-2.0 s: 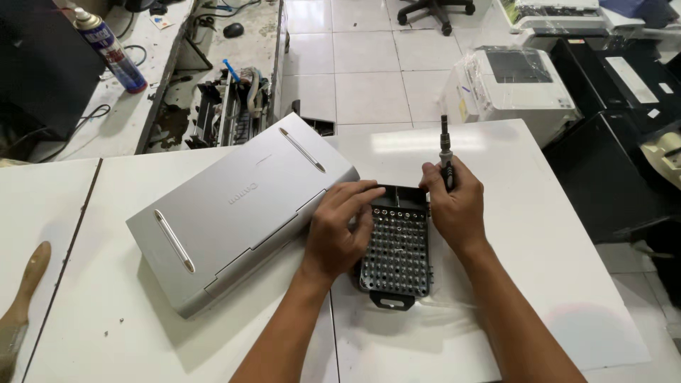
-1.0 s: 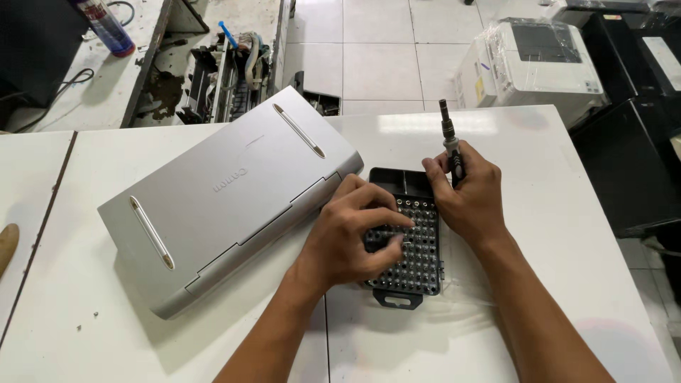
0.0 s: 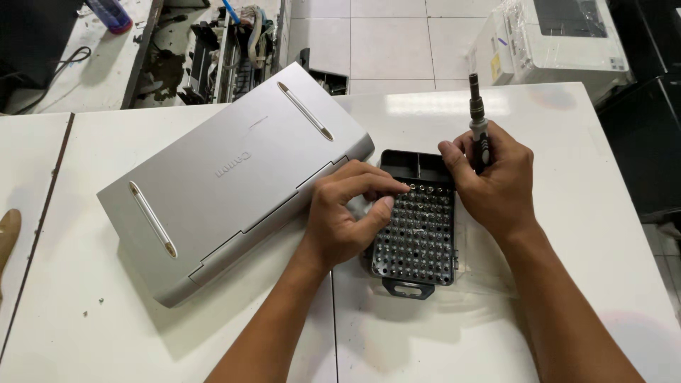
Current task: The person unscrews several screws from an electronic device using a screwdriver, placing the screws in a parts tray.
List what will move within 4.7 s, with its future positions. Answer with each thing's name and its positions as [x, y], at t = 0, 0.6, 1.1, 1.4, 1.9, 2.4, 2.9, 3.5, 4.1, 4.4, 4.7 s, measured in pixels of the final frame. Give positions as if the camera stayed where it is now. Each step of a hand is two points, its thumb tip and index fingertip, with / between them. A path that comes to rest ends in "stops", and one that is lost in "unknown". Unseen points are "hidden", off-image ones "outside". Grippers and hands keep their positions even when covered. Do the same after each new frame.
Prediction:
black and gray screwdriver: [479, 126] [477, 127] [467, 132] [466, 132] [466, 132] [463, 134] stops
left hand: [392, 199]/[405, 189] [389, 195]/[401, 188] [400, 227]/[400, 227] [380, 208]/[388, 218] [377, 206]/[394, 209] [395, 217]/[404, 210] [390, 208]/[403, 204] [392, 210]/[405, 203] stops

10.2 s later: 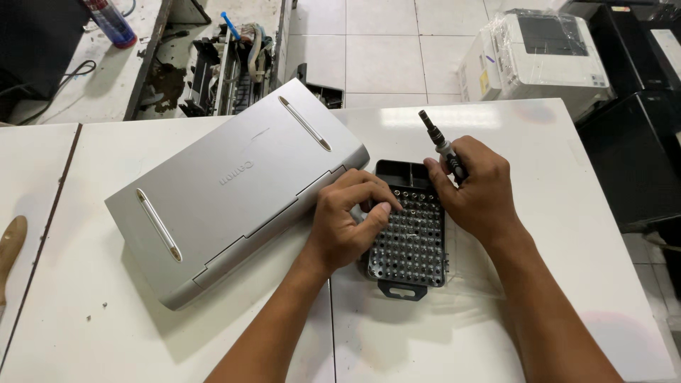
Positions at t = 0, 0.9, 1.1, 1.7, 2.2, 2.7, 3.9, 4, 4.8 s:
left hand: [389, 203]/[399, 206] [383, 195]/[397, 179] [381, 190]/[396, 176] [380, 190]/[397, 178] [383, 194]/[398, 180] [384, 195]/[394, 184] [363, 197]/[386, 164] [363, 198]/[387, 164] [374, 196]/[392, 176]
right hand: [428, 157]/[449, 175] [430, 155]/[448, 175] [430, 151]/[448, 173] [441, 147]/[452, 172] [441, 147]/[451, 172] [438, 148]/[455, 173] [435, 151]/[451, 173] stops

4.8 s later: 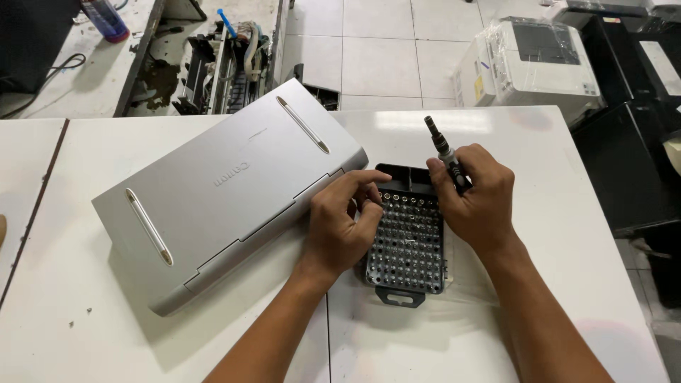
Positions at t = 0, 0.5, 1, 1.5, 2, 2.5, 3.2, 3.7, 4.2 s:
black and gray screwdriver: [447, 155] [447, 154] [449, 153] [462, 147] [456, 149] [454, 149] stops

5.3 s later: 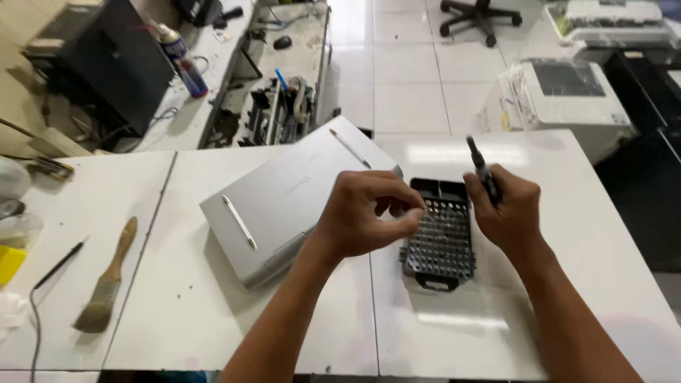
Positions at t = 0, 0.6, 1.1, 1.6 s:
black and gray screwdriver: [482, 171] [435, 255] [423, 272] [404, 326]
small metal screwdriver bit: [422, 212] [374, 238] [368, 260] [362, 301]
left hand: [423, 212]/[426, 205] [363, 239]/[367, 239] [357, 259]/[361, 261] [352, 302]/[358, 305]
right hand: [466, 173]/[483, 197] [439, 266]/[445, 259] [431, 287]/[446, 295] [403, 336]/[409, 346]

